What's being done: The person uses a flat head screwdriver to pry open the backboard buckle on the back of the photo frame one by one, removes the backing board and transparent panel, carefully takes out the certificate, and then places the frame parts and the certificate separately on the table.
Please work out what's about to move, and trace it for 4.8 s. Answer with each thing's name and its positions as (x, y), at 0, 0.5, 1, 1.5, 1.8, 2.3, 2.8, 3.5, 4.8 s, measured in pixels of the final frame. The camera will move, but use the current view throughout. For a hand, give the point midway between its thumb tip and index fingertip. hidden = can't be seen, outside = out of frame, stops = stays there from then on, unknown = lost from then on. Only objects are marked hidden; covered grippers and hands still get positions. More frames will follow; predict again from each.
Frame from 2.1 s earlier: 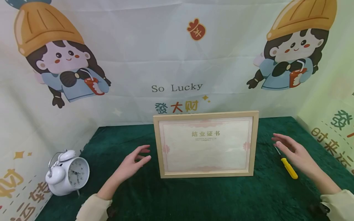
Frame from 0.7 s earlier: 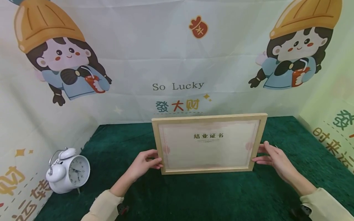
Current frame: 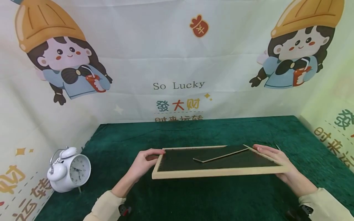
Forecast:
wooden photo frame: (217, 161) (212, 168) (211, 167) (209, 168) (208, 169) (209, 169) (209, 170) (210, 167) (210, 172)
left hand: (160, 151) (159, 148) (161, 149) (163, 151) (166, 151) (168, 156) (167, 181) (156, 160) (174, 149)
right hand: (246, 144) (244, 145) (241, 146) (237, 149) (237, 148) (234, 140) (228, 135) (240, 147) (236, 175)

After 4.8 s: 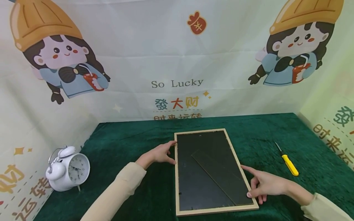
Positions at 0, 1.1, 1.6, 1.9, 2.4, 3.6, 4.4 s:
yellow-handled screwdriver: (287, 160) (287, 160) (285, 158) (285, 158) (279, 140) (205, 130) (195, 135)
left hand: (173, 148) (173, 162) (175, 176) (176, 179) (176, 181) unknown
right hand: (235, 173) (240, 160) (274, 158) (276, 162) (271, 135) (204, 124) (195, 128)

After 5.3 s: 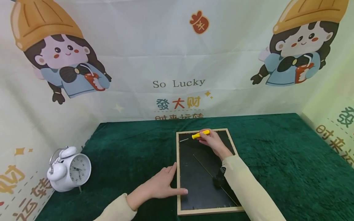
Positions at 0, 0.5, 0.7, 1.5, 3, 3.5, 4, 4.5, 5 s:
yellow-handled screwdriver: (195, 136) (195, 135) (194, 135) (191, 134) (189, 131) (182, 130) (181, 130) (193, 123) (207, 135)
left hand: (177, 172) (177, 170) (177, 169) (177, 168) (177, 168) (176, 169) (176, 168) (176, 168) (173, 162)
right hand: (194, 131) (193, 129) (193, 129) (189, 128) (185, 126) (176, 125) (175, 124) (189, 118) (203, 128)

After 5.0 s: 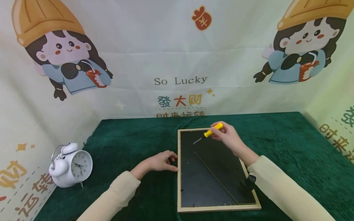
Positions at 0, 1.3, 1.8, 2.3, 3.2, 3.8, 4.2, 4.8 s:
yellow-handled screwdriver: (209, 133) (206, 182) (207, 181) (204, 183) (201, 182) (193, 177) (199, 179) (199, 181)
right hand: (204, 126) (205, 170) (205, 170) (203, 172) (199, 171) (188, 168) (196, 169) (196, 172)

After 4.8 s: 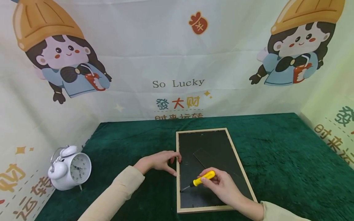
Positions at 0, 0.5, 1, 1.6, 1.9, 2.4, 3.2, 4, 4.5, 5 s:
wooden photo frame: (210, 169) (210, 169) (210, 169) (210, 169) (210, 169) (210, 169) (210, 169) (208, 168) (215, 171) (216, 173)
yellow-handled screwdriver: (197, 182) (192, 183) (197, 180) (184, 179) (176, 177) (182, 174) (238, 154) (235, 153) (250, 158) (268, 170)
left hand: (175, 164) (175, 164) (176, 164) (175, 164) (175, 163) (175, 164) (175, 164) (174, 169) (186, 182) (173, 153)
right hand: (194, 172) (186, 176) (192, 171) (177, 174) (170, 176) (175, 173) (232, 145) (229, 144) (246, 149) (263, 161)

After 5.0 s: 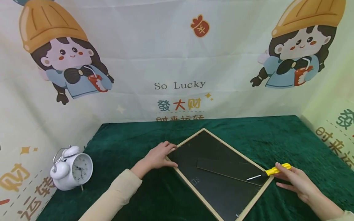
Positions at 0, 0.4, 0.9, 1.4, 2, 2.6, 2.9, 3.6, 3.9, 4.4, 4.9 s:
wooden photo frame: (217, 174) (217, 174) (216, 174) (213, 167) (210, 161) stops
yellow-handled screwdriver: (269, 172) (266, 171) (254, 152) (244, 140) (238, 134) (230, 130) (217, 133) (191, 137) stops
left hand: (174, 154) (166, 153) (157, 173) (160, 181) (161, 179) (161, 176) (163, 171) (163, 170) (163, 169) (164, 161) (165, 162)
right hand: (264, 163) (261, 162) (249, 144) (240, 132) (234, 127) (226, 123) (214, 125) (189, 130) stops

